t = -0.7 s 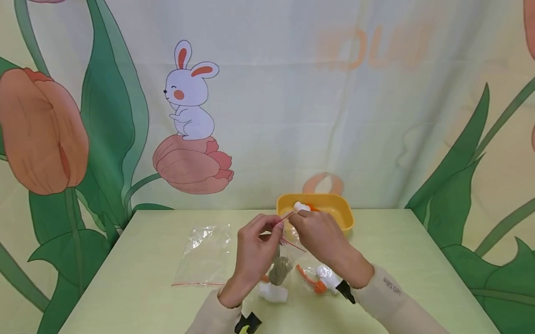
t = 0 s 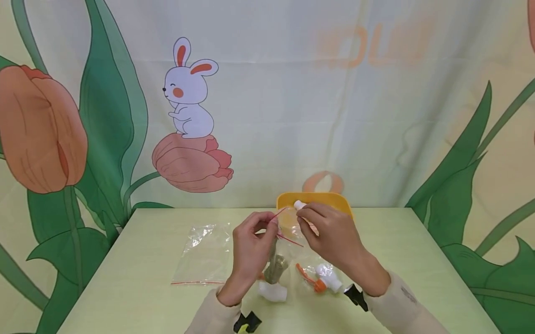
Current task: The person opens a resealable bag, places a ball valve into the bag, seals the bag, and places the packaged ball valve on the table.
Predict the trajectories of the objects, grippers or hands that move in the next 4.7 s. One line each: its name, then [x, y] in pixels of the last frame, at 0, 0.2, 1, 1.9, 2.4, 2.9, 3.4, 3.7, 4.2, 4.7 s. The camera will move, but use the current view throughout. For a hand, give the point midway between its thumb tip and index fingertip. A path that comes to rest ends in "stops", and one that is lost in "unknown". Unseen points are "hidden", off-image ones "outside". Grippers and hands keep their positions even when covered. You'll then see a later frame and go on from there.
brass ball valve: [276, 265] [274, 263] [272, 260] [283, 264] [296, 275] [291, 267] [291, 270] [290, 270] [289, 272] [295, 270]
left hand: [272, 213] [268, 211] [265, 208] [263, 213] [256, 214] [273, 209] [283, 219] [283, 223] stops
right hand: [289, 214] [292, 216] [287, 232] [292, 225] [291, 224] [291, 220] [290, 223] stops

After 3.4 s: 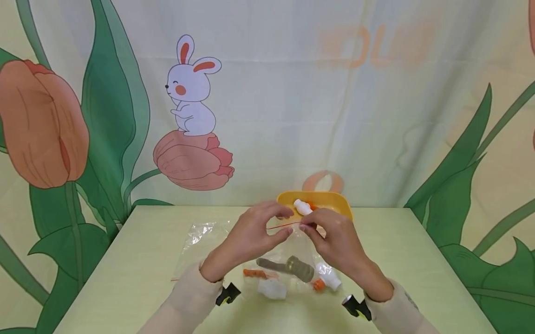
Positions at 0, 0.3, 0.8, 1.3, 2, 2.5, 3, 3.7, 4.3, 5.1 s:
left hand: [284, 217] [284, 222] [286, 223] [283, 223] [279, 224] [275, 224] [271, 225] [267, 225] [263, 225] [255, 225]

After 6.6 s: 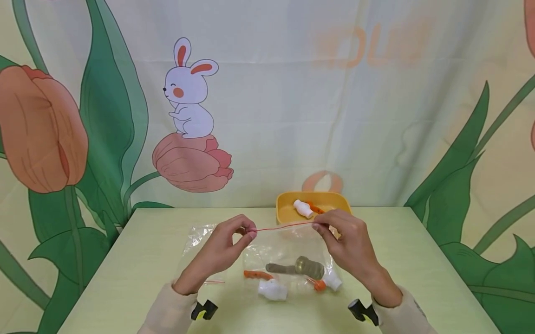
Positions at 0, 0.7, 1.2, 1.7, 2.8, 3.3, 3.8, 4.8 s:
brass ball valve: [302, 268] [302, 269] [301, 269] [300, 269] [305, 270] [305, 270] [306, 269] [337, 273]
clear resealable bag with red zip: [287, 257] [288, 258] [288, 259] [287, 259] [289, 259] [289, 259] [290, 258] [338, 261]
left hand: [253, 227] [256, 229] [259, 228] [262, 227] [262, 227] [256, 227] [257, 226] [301, 232]
right hand: [301, 220] [301, 220] [302, 220] [300, 221] [303, 221] [305, 222] [310, 221] [355, 225]

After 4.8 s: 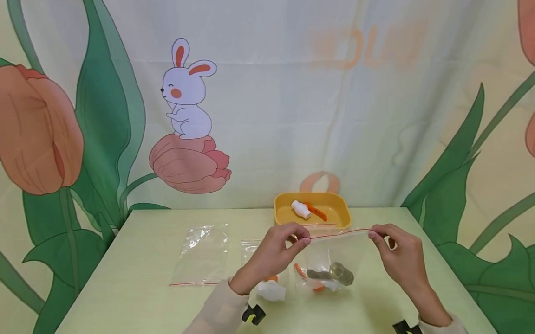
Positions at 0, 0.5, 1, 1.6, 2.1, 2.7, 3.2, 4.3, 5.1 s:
brass ball valve: [335, 274] [355, 281] [373, 288] [374, 292] [372, 285] [369, 280] [368, 277] stops
clear resealable bag with red zip: [336, 262] [359, 270] [380, 277] [375, 274] [368, 266] [363, 261] [360, 259] [360, 254] [360, 254]
left hand: [299, 233] [322, 241] [339, 253] [334, 241] [329, 230] [327, 226] [323, 225] [292, 218] [263, 238]
right hand: [353, 226] [372, 234] [388, 241] [383, 234] [375, 224] [366, 220] [361, 219] [334, 213] [304, 233]

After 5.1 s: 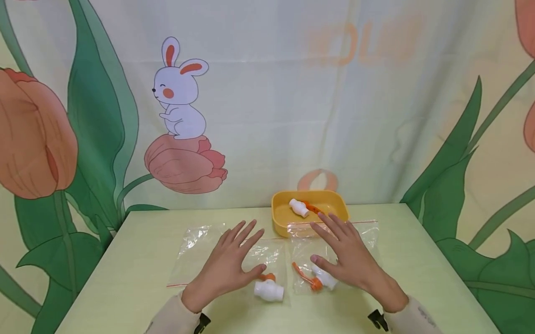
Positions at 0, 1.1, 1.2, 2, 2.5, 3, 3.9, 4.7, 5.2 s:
clear resealable bag with red zip: [196, 250] [196, 250] [196, 250] [198, 254] [193, 248] [189, 238] [238, 233] [273, 230] [275, 228]
left hand: [259, 239] [208, 262] [207, 263] [202, 268] [199, 248] [199, 232] [228, 224] [263, 220] [265, 223]

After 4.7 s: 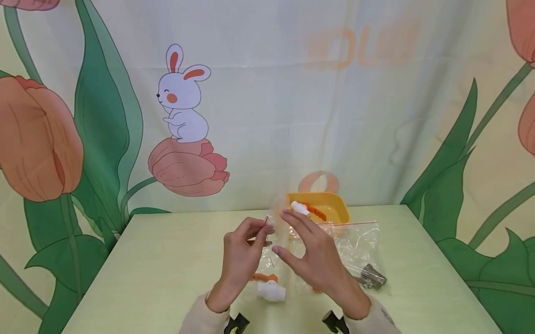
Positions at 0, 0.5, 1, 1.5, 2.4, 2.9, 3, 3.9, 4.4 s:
clear resealable bag with red zip: [275, 229] [276, 227] [277, 230] [278, 235] [261, 243] [254, 244] [253, 244] [249, 245] [252, 249]
left hand: [264, 221] [266, 224] [258, 226] [257, 227] [250, 227] [245, 226] stops
right hand: [270, 224] [282, 225] [291, 223] [295, 224] [298, 212] [300, 192] [300, 190] [303, 184] [305, 194]

